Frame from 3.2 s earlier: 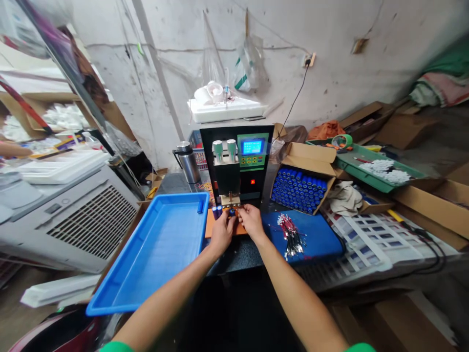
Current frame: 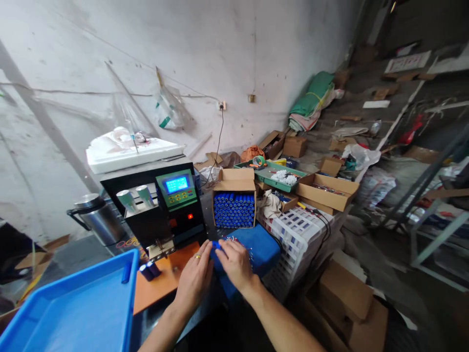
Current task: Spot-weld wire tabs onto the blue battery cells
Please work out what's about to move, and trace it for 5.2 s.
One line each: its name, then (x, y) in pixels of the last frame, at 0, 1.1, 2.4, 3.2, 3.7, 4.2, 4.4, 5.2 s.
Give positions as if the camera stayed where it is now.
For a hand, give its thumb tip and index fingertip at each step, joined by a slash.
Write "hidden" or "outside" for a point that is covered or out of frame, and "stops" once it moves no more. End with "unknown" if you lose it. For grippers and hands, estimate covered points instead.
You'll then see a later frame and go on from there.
blue battery cell: (153, 268) (153, 268) (153, 268) (153, 268) (153, 268) (153, 268) (160, 291) (170, 271)
short wire with metal tab: hidden (235, 221) (214, 235) (182, 273) (183, 282) (197, 275) (197, 272) (178, 262)
left hand: (210, 261)/(213, 245) (164, 285)/(166, 281) (194, 276)/(194, 271) (176, 289)/(175, 288) (156, 291)/(152, 291) (154, 287)/(154, 283) (169, 288)/(170, 285) (178, 272)/(179, 263)
right hand: (220, 246)/(217, 239) (236, 221)/(232, 219) (213, 232)/(214, 234) (177, 281)/(181, 280) (184, 280)/(185, 283) (193, 276)/(195, 279) (192, 273)/(194, 276) (176, 262)/(177, 264)

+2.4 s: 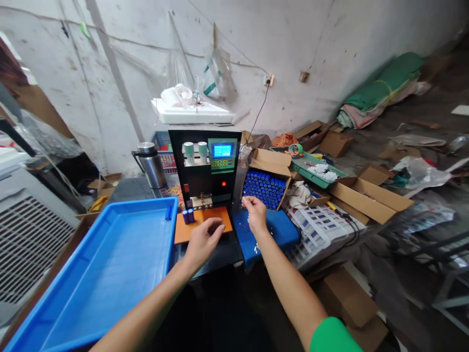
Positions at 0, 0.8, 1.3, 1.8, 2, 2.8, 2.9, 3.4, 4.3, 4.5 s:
blue battery cell: (191, 215) (191, 215) (191, 215) (191, 215) (196, 228) (203, 216) stops
short wire with metal tab: (244, 200) (216, 220) (215, 228) (225, 227) (224, 224) (208, 212) (209, 212) (208, 212) hidden hidden
left hand: (225, 225)/(223, 222) (212, 229)/(208, 230) (194, 227)/(189, 226) (189, 224)/(188, 222) (201, 229)/(201, 227) (208, 220)/(208, 214) (208, 220)/(208, 213) (208, 220)/(208, 213) (208, 220)/(209, 216) (209, 221)/(208, 219)
right hand: (244, 197)/(243, 200) (212, 224)/(214, 226) (216, 226)/(215, 229) (222, 226)/(222, 229) (221, 224)/(221, 227) (208, 211)/(207, 214) (208, 212)/(207, 214) (208, 212)/(207, 215) (211, 218)/(213, 224) (213, 217)/(216, 225)

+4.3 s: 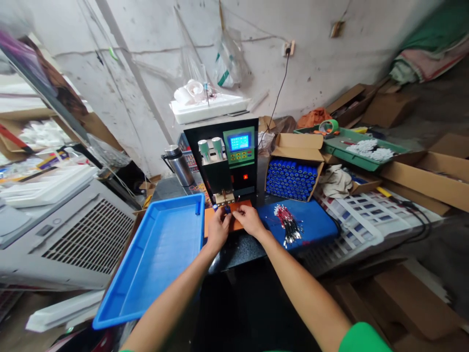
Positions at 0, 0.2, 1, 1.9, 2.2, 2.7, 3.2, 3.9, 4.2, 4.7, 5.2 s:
blue battery cell: (226, 210) (228, 211) (230, 213) (229, 211) (233, 220) (231, 212) stops
short wire with metal tab: hidden hidden (237, 215) (239, 214) (243, 207) (241, 208) (233, 206) (232, 206) (231, 206) (232, 206) hidden
left hand: (231, 213)/(232, 209) (232, 214)/(232, 211) (232, 225)/(233, 226) (235, 226)/(236, 212) (234, 223)/(237, 213) (235, 214)/(232, 217) (232, 213)/(232, 212) (230, 213)/(231, 213) (231, 214)/(231, 212) (230, 214)/(231, 212) (232, 215)/(232, 216)
right hand: (234, 211)/(237, 216) (236, 210)/(240, 217) (239, 210)/(241, 216) (240, 211)/(241, 214) (243, 206)/(245, 210) (242, 205)/(243, 209) (234, 203)/(235, 208) (229, 204)/(231, 209) (230, 204)/(231, 209) (229, 204)/(231, 209) (240, 208)/(239, 211)

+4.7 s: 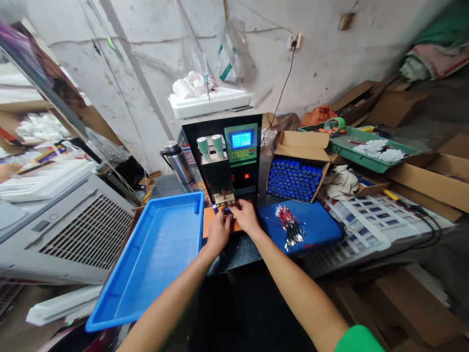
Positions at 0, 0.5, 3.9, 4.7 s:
blue battery cell: (226, 211) (229, 213) (184, 316) hidden
left hand: (230, 214)/(231, 212) (232, 216)/(232, 216) (188, 292)/(196, 295) (196, 261)/(197, 266)
right hand: (229, 204)/(231, 209) (240, 209)/(239, 212) (299, 216)/(297, 217) (304, 216)/(302, 211)

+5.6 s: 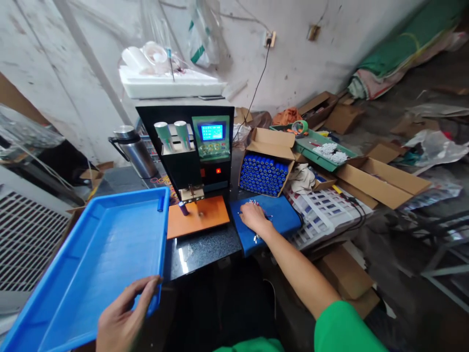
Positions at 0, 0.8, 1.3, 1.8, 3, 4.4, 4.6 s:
blue battery cell: (184, 208) (184, 208) (184, 208) (184, 208) (192, 213) stops
short wire with metal tab: hidden (250, 196) (218, 209) (203, 226) (198, 206) stops
left hand: (157, 285)/(156, 281) (196, 246)/(194, 238) (213, 225)/(213, 226) (204, 229)/(200, 236) (199, 215)/(201, 208) stops
right hand: (242, 213)/(242, 214) (249, 192)/(250, 194) (217, 209)/(217, 210) (202, 227)/(204, 230) (198, 205)/(197, 206) stops

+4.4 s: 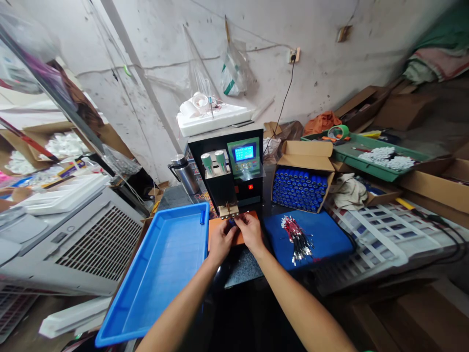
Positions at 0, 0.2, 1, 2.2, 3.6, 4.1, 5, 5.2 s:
short wire with metal tab: hidden hidden hidden hidden (239, 232) (242, 228) (250, 215) (249, 215)
left hand: (237, 226)/(238, 219) (237, 226)/(238, 219) (237, 226)/(238, 219) (238, 226)/(239, 219) (235, 236)/(236, 238) (234, 239)/(237, 230) (239, 225)/(237, 223) (241, 223)/(239, 222)
right hand: (236, 216)/(235, 218) (236, 216)/(235, 218) (236, 216)/(235, 218) (238, 221)/(239, 222) (239, 227)/(242, 230) (243, 224)/(244, 228) (249, 214)/(251, 219) (249, 213)/(251, 219)

